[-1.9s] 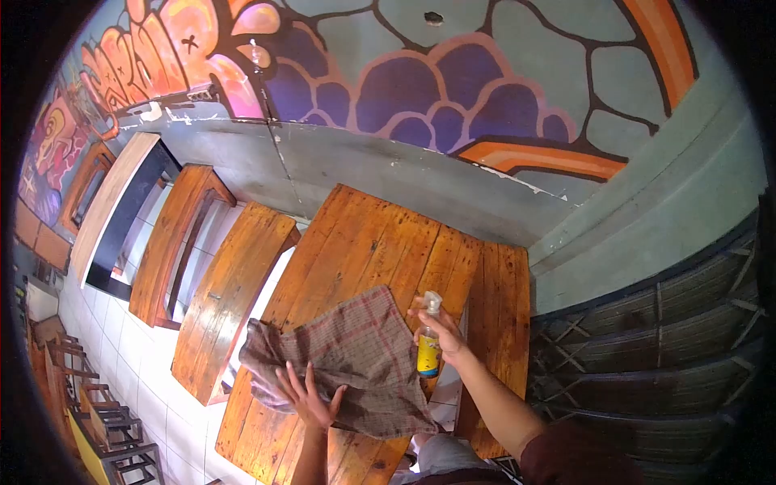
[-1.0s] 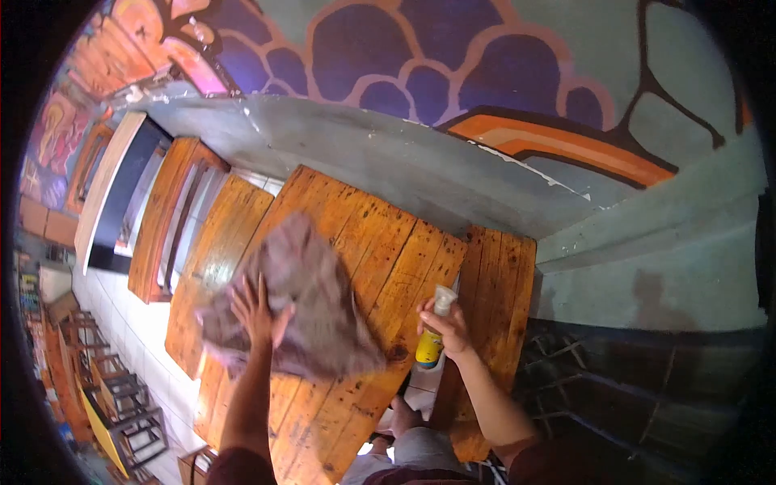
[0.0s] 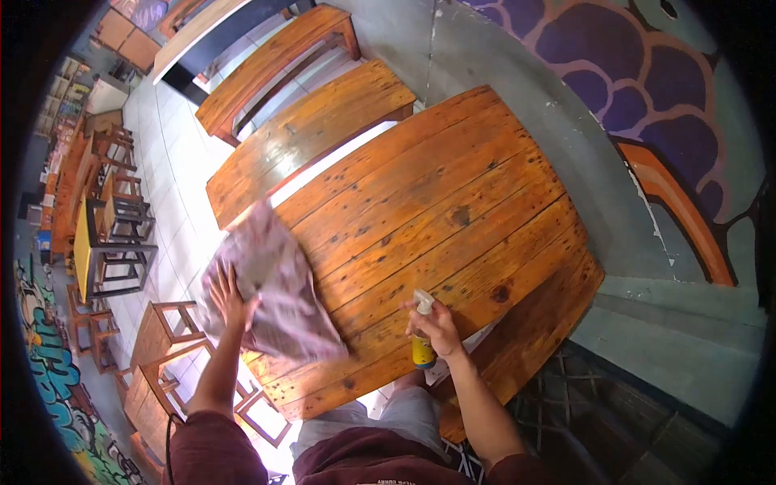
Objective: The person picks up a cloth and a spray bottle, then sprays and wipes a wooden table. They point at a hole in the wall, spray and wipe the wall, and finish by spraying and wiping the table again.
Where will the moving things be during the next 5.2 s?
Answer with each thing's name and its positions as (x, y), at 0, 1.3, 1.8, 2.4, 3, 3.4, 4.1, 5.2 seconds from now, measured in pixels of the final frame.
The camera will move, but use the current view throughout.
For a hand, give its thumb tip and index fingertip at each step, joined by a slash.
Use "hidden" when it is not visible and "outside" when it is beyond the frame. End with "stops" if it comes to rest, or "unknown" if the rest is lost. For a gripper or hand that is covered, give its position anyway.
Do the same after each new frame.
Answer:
brown checked cloth: (269, 291) (214, 404) (93, 359) (67, 251) (57, 212) (71, 137) (74, 121) (87, 83)
yellow spray bottle: (422, 333) outside (133, 370) (92, 231) (72, 174) (90, 117) (92, 89) (103, 65)
left hand: (263, 292)/(230, 263) (182, 385)/(197, 376) (88, 349)/(92, 344) (64, 259)/(64, 261) (58, 204)/(57, 207) (68, 144)/(66, 145) (74, 119)/(72, 121) (81, 84)/(84, 87)
right hand: (412, 314)/(413, 305) outside/(331, 480) (125, 360)/(125, 340) (89, 237)/(92, 223) (70, 177)/(72, 168) (89, 115)/(94, 107) (90, 86)/(94, 83) (102, 66)/(104, 63)

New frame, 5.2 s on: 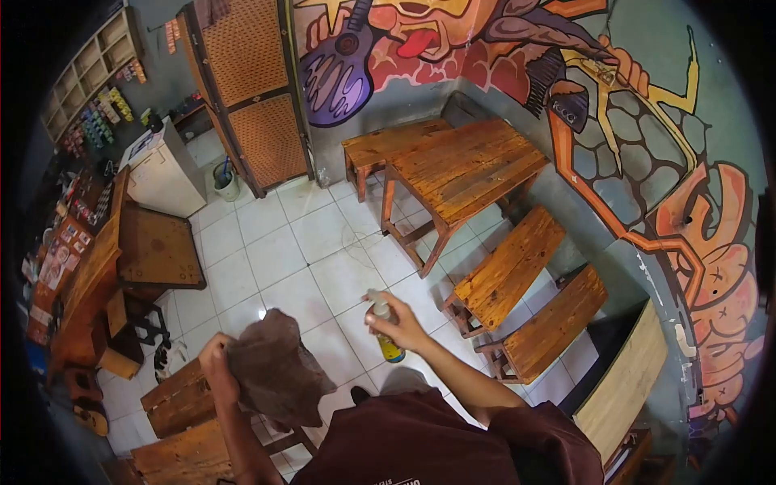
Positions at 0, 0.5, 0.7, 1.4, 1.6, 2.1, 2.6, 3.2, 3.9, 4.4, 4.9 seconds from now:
brown checked cloth: (276, 367) (253, 185) (214, 173) (177, 135) (171, 130) (152, 134) (157, 122) (161, 126) (148, 136) (145, 133) (160, 85)
yellow spray bottle: (386, 330) (319, 201) (264, 168) (218, 122) (206, 116) (182, 110) (188, 102) (184, 92) (185, 89) (188, 90) (187, 81)
black device with red cord: (154, 122) (154, 122) (154, 122) (154, 122) (154, 122) (154, 122) (154, 122) (152, 121) (139, 129) (142, 127) hidden
left hand: (217, 339)/(232, 350) (232, 172)/(242, 177) (209, 164)/(215, 162) (178, 129)/(181, 129) (172, 126)/(173, 128) (156, 129)/(158, 125) (156, 116)/(153, 114) (153, 116)/(146, 123) (140, 127)/(135, 131) (139, 125)/(134, 131) (160, 81)/(157, 85)
right hand: (366, 318)/(363, 298) (315, 185)/(313, 184) (257, 160)/(256, 158) (217, 114)/(220, 114) (203, 111)/(206, 113) (179, 106)/(183, 107) (185, 102)/(189, 101) (181, 92)/(185, 90) (183, 88)/(186, 87) (187, 88)/(190, 87) (185, 80)/(189, 80)

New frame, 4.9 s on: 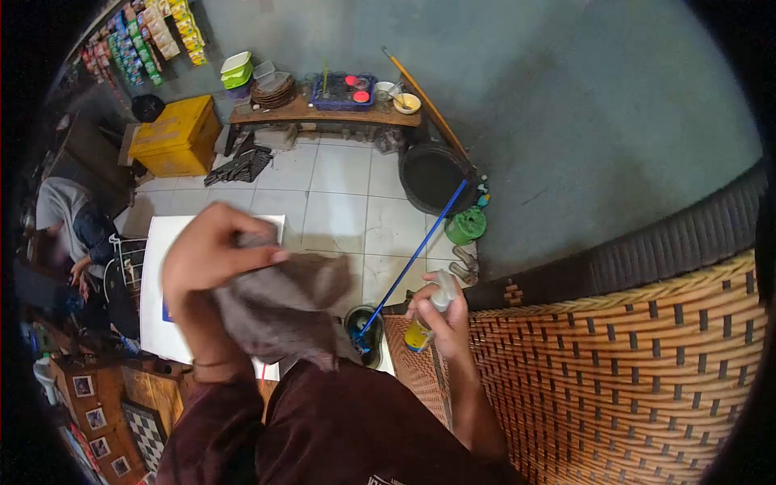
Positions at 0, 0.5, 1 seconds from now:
brown checked cloth: (285, 306) (425, 158) (460, 128)
yellow spray bottle: (427, 316) (445, 242) (479, 244)
left hand: (279, 254)/(254, 256) (469, 143)/(464, 139) (495, 122)/(503, 121)
right hand: (419, 301)/(425, 276) (441, 234)/(460, 221) (503, 234)/(510, 246)

